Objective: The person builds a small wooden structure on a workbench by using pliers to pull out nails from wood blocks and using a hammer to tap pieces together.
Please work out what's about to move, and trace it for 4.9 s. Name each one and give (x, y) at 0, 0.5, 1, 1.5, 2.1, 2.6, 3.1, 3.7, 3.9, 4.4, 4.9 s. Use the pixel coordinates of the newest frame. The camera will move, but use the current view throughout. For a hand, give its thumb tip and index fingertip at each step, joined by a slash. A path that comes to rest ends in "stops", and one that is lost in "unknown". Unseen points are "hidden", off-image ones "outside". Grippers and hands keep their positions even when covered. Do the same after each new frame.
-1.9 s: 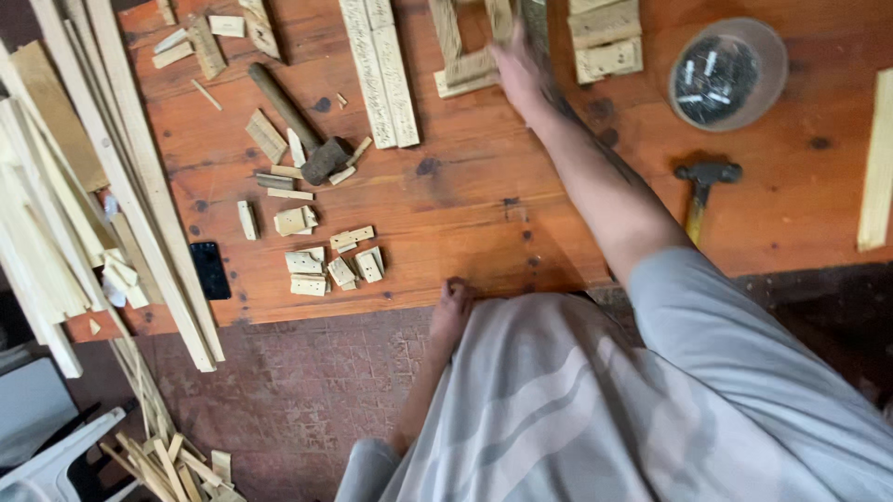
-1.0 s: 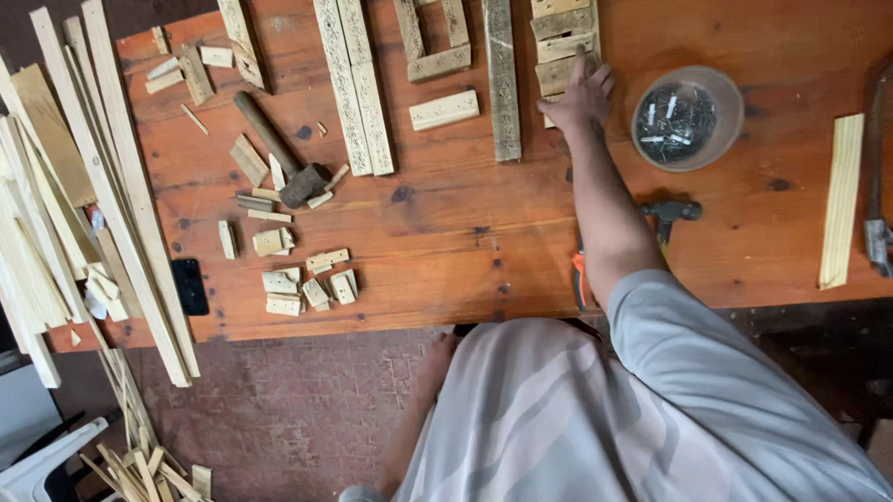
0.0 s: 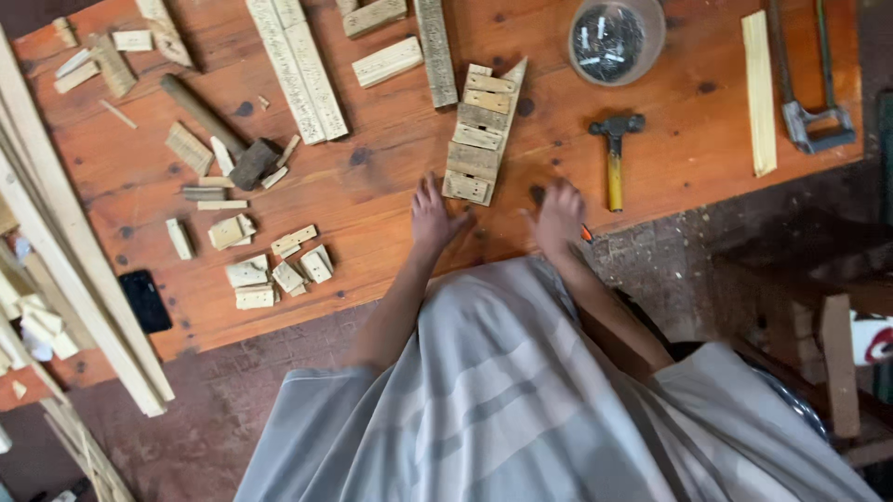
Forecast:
slatted wooden panel: (481, 134) (483, 139) (463, 185) stops
orange-handled pliers: (582, 230) (552, 217) (600, 208) (561, 204) (554, 194) (540, 189) (534, 189) (595, 127) (632, 85) (558, 149) (519, 162)
small pale wooden slat: (490, 84) (493, 95) (503, 166) stops
small tan wooden slat: (487, 100) (488, 112) (488, 173) stops
left hand: (471, 216)/(428, 172) (487, 214)/(451, 155) (442, 235)/(423, 197) (497, 219)/(484, 194) (493, 181)/(463, 160) (492, 181)/(462, 159) (495, 183)/(463, 157) (497, 190)/(464, 156) stops
right hand: (520, 211)/(550, 182) (550, 227)/(561, 210) (553, 224)/(564, 213) (531, 228)/(544, 211) (519, 221)/(540, 197) (526, 213)/(546, 192) (526, 223)/(545, 188) (577, 135)/(579, 138) (610, 106)/(613, 97) (519, 190)/(542, 171) (507, 197)/(526, 173)

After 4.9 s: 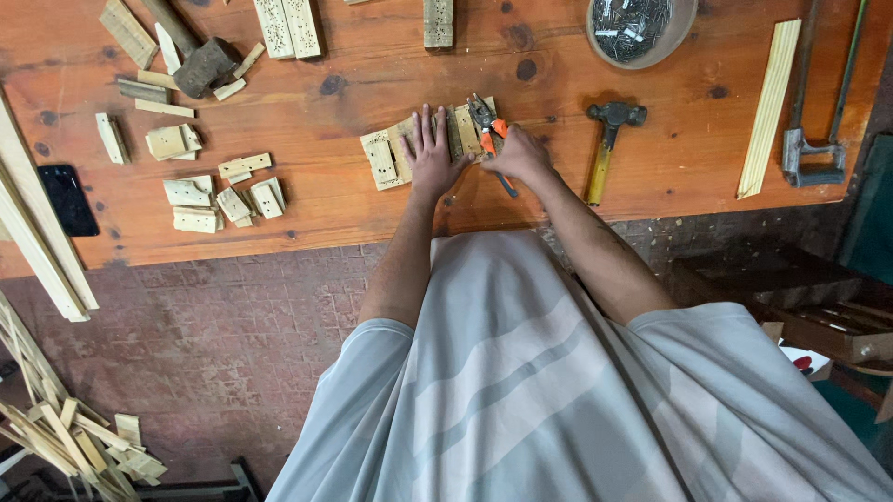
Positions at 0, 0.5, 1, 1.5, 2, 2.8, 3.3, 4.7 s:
orange-handled pliers: (490, 131) (490, 125) (515, 131) (534, 150) (649, 41) (549, 164) (533, 165) (544, 186)
wooden-handled sledge mallet: (190, 45) (190, 45) (190, 45) (190, 45) (190, 45) (190, 45) (190, 45) outside
small pale wooden slat: (481, 123) (479, 121) (494, 122) (506, 124) (400, 183) (244, 126) stops
left hand: (475, 157)/(442, 108) (476, 157)/(441, 108) (469, 151)/(455, 107) (505, 114)/(516, 138) (403, 187)/(403, 192) (235, 123)/(235, 119) (234, 108)/(228, 92) (177, 16)/outside
right hand: (479, 164)/(506, 141) (488, 155)/(505, 146) (506, 168)/(512, 146) (525, 177)/(536, 161) (624, 73)/(639, 55) (551, 163)/(544, 184) (534, 168)/(532, 191) (542, 187)/(543, 202)

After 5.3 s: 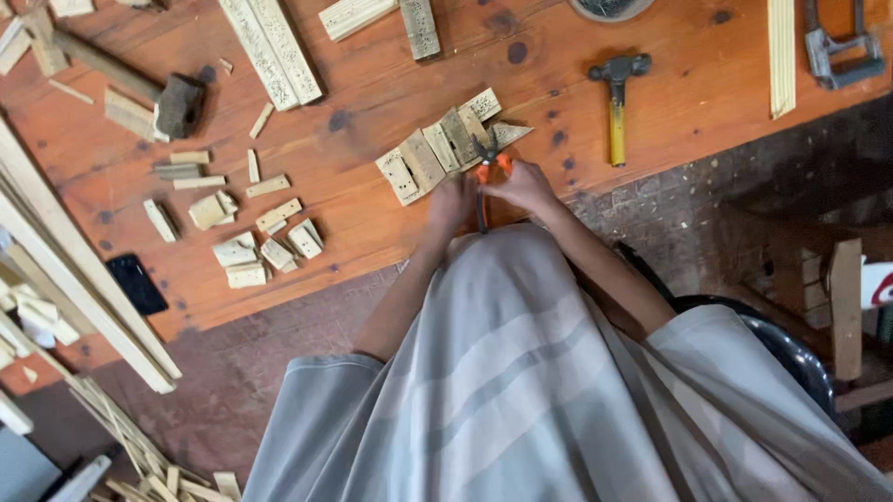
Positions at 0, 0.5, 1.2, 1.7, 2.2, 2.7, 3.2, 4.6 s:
orange-handled pliers: (491, 165) (492, 154) (494, 158) (494, 155) (601, 20) (528, 104) (487, 134) (489, 134)
left hand: (478, 177)/(470, 188) (486, 195)/(489, 187) (467, 157)/(445, 127) (477, 157)/(454, 125) (476, 155)/(452, 124) (481, 150)/(438, 121) stops
right hand: (468, 192)/(503, 182) (481, 178)/(508, 160) (500, 190)/(513, 159) (495, 190)/(512, 159) (591, 42)/(589, 33) (511, 141)/(529, 116) (484, 171)/(508, 137) (487, 157)/(503, 141)

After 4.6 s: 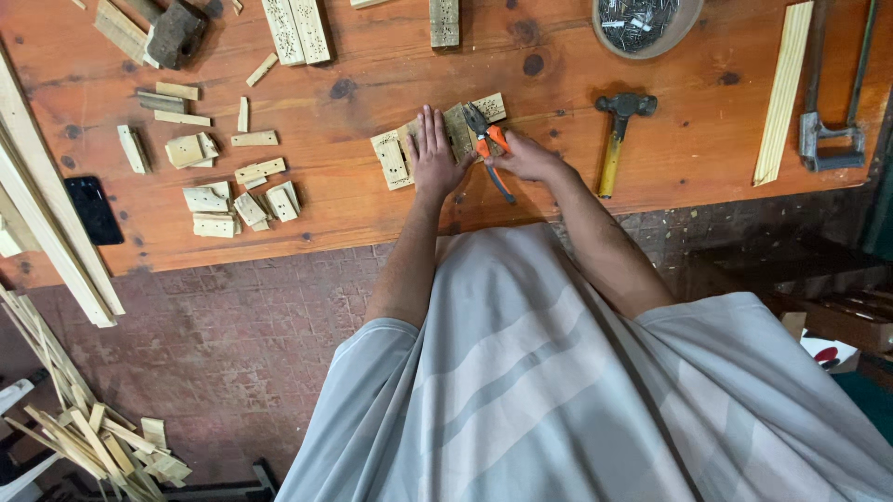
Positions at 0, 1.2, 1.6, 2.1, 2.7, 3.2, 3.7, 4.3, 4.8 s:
orange-handled pliers: (488, 138) (503, 125) (500, 113) stops
left hand: (479, 155)/(437, 109) (477, 155)/(437, 111) (480, 150)/(437, 111) (481, 148)/(439, 110) (482, 147)/(439, 110) (479, 138)/(438, 108) (468, 128)/(442, 110) (481, 136)/(441, 111) (487, 136)/(442, 109)
right hand: (481, 160)/(501, 148) (510, 171)/(517, 99) (548, 141)/(509, 87) (541, 122)/(513, 87) (521, 120)/(529, 111) (506, 120)/(530, 110) (503, 145)/(510, 91) (528, 153)/(520, 100) (519, 138)/(527, 103)

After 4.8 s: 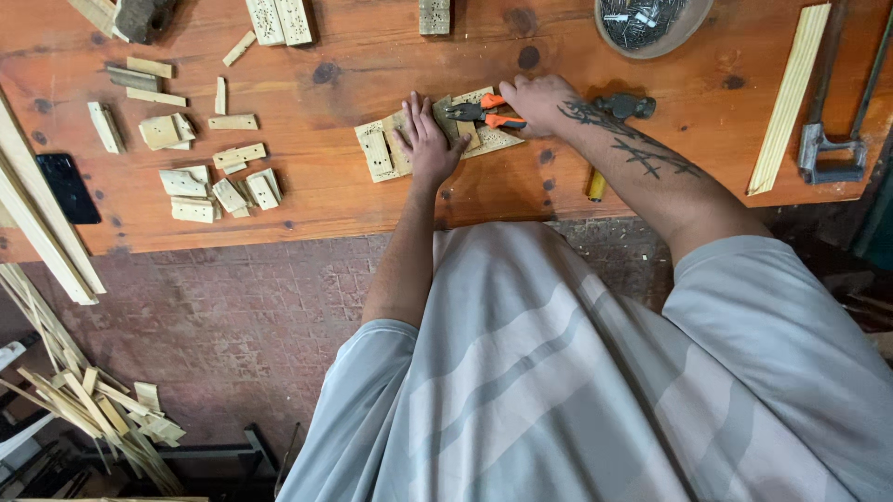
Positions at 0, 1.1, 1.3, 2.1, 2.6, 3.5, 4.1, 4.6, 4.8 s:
orange-handled pliers: (491, 112) (491, 116) (490, 112) (524, 66) (641, 34) (537, 151) (526, 157) (538, 175) (537, 179)
small tan wooden slat: (467, 132) (467, 130) (466, 130) (467, 126) (472, 119) (220, 119) stops
short wooden stick: (220, 95) (220, 95) (220, 95) (220, 95) (220, 95) (220, 95) (220, 95) (213, 49) (209, 30)
left hand: (473, 131)/(427, 99) (472, 133)/(429, 102) (470, 132)/(427, 97) (471, 137)/(427, 95) (482, 147)/(473, 89) (256, 112)/(196, 110) (221, 102)/(191, 84) (226, 54)/(226, 31) (189, 56)/(201, 35)
right hand: (505, 136)/(516, 99) (523, 139)/(511, 115) (517, 147)/(509, 115) (533, 104)/(551, 66) (628, 47)/(636, 57) (543, 158)/(540, 185) (538, 163)/(523, 187) (551, 185)/(537, 206) (551, 189)/(535, 208)

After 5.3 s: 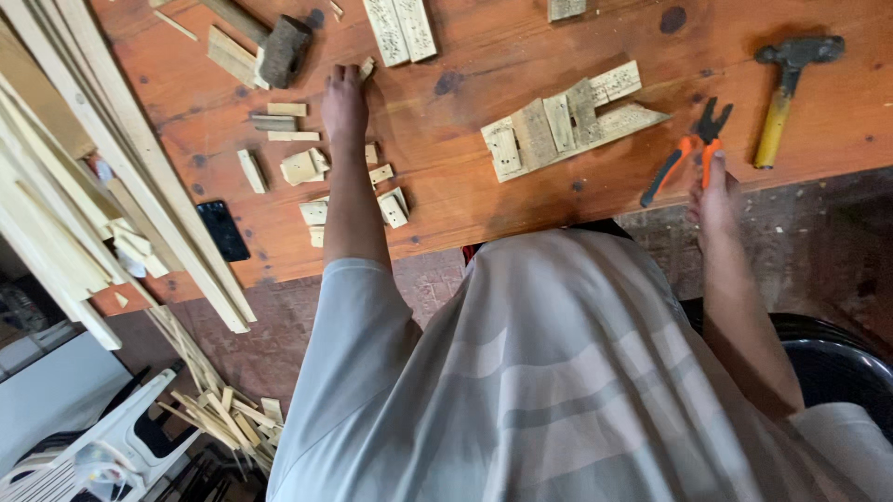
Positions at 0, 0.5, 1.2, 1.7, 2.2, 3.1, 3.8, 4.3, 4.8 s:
slatted wooden panel: (565, 123) (565, 123) (565, 123) (565, 123) (569, 110) (569, 105) stops
orange-handled pliers: (699, 145) (684, 162) (595, 161) (607, 154) (615, 131) (617, 125) (613, 127) (618, 126) (630, 122)
thin wooden stick: (366, 68) (313, 81) (232, 100) stops
left hand: (360, 83)/(356, 75) (241, 141)/(237, 143) (589, 186)/(574, 198) (592, 172)/(585, 183) (583, 142)/(567, 92) (595, 125)/(564, 84) (586, 130)/(589, 90) (593, 128)/(586, 91) (593, 126)/(588, 88)
right hand: (720, 152)/(700, 175) (656, 184)/(678, 188) (583, 190)/(616, 178) (601, 203)/(632, 154) (625, 166)/(643, 128) (629, 165)/(643, 122) (615, 171)/(634, 129) (619, 173)/(634, 138) (641, 163)/(652, 125)

